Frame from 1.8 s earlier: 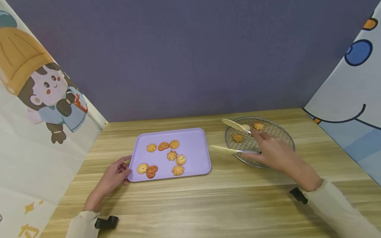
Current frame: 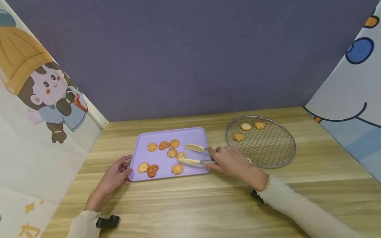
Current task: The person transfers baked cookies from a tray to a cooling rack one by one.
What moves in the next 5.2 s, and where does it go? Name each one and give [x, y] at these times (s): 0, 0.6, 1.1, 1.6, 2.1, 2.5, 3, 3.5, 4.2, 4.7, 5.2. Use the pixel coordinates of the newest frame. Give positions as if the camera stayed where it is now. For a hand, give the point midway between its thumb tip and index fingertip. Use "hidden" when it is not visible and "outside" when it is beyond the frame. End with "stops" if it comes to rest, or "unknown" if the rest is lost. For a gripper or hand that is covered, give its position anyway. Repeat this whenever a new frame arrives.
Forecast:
metal tongs with cream tips: [204, 156] [202, 160] [211, 158] [225, 157] [239, 159] [253, 156] [261, 158] [264, 158] stops
pale ring-shaped cookie with dark specks: [182, 156] [182, 157] [190, 156] [203, 152] [216, 152] [228, 145] [235, 147] [241, 147] [243, 149] stops
right hand: [209, 159] [206, 163] [216, 162] [231, 161] [245, 162] [260, 160] [266, 161] [270, 162] [271, 164] [273, 163] [272, 160]

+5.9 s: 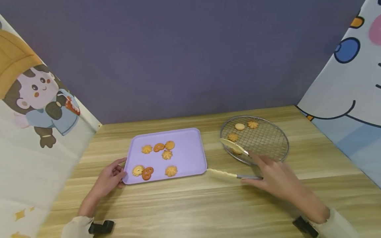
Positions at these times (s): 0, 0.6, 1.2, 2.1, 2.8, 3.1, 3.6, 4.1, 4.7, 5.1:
metal tongs with cream tips: [243, 165] [214, 168] [194, 164] [192, 161] [191, 163] [191, 165] [192, 167] [198, 164] [211, 163] [219, 163]
golden swirl cookie: [171, 171] [171, 171] [171, 171] [171, 171] [171, 171] [171, 171] [172, 167] [176, 162] [188, 160] [196, 160]
right hand: [249, 167] [218, 170] [197, 166] [194, 162] [194, 166] [196, 168] [197, 171] [203, 166] [217, 166] [226, 166]

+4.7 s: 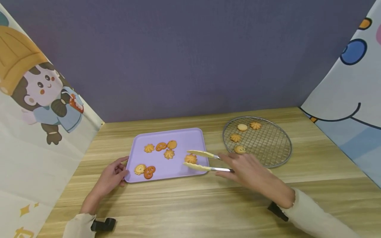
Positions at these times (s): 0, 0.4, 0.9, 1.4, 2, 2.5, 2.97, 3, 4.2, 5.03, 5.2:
metal tongs with cream tips: [213, 163] [222, 163] [236, 162] [250, 156] [264, 148] [271, 147] [270, 148] [270, 148] [244, 156] [205, 162] [201, 160]
golden swirl cookie: [191, 159] [199, 159] [213, 155] [226, 145] [243, 139] [251, 138] [251, 141] stops
right hand: [219, 166] [228, 167] [244, 165] [256, 160] [270, 154] [277, 152] [277, 153] [277, 152] [250, 158] [208, 164] [204, 162]

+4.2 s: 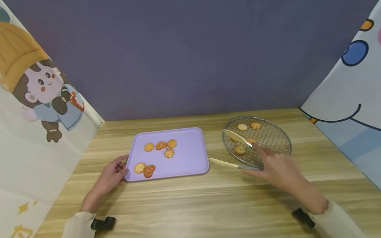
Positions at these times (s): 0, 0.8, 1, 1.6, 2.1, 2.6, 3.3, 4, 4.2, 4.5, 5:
metal tongs with cream tips: [244, 156] [204, 162] [201, 159] [184, 160] [183, 157] [183, 156] [197, 151] [214, 151] [221, 151] [229, 155] [241, 154]
golden swirl cookie: [169, 153] [169, 153] [169, 153] [169, 153] [169, 153] [169, 153] [179, 148] [195, 145] [200, 145] [207, 148] [218, 144]
right hand: [250, 158] [208, 163] [204, 162] [188, 162] [187, 160] [188, 160] [201, 155] [221, 155] [227, 156] [234, 159] [247, 158]

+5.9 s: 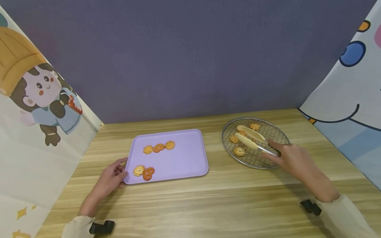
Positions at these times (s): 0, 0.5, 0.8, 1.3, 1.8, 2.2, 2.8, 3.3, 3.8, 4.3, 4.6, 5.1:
metal tongs with cream tips: [261, 144] [272, 141] [276, 142] [279, 143] [274, 144] [275, 141] [256, 150] [238, 158] [221, 157] [202, 158] [196, 154] [186, 149]
golden swirl cookie: [241, 134] [253, 131] [257, 130] [261, 132] [256, 134] stops
right hand: [268, 150] [278, 148] [283, 147] [286, 148] [281, 149] [281, 147] [261, 152] [244, 160] [226, 160] [207, 160] [202, 161] [190, 155]

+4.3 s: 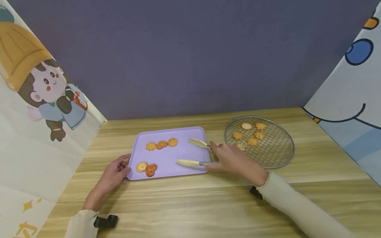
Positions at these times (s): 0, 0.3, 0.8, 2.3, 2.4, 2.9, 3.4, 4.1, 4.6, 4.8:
metal tongs with cream tips: [205, 155] [198, 151] [189, 146] [207, 149] [208, 149] [218, 151] [230, 155] [245, 160] [261, 159] [266, 159]
round golden cookie: [173, 142] [173, 142] [173, 142] [187, 143] [188, 143] [196, 144] [206, 146] [219, 149] [235, 146] [240, 146]
right hand: [209, 157] [204, 158] [193, 152] [212, 152] [213, 152] [224, 154] [235, 158] [249, 162] [265, 162] [272, 164]

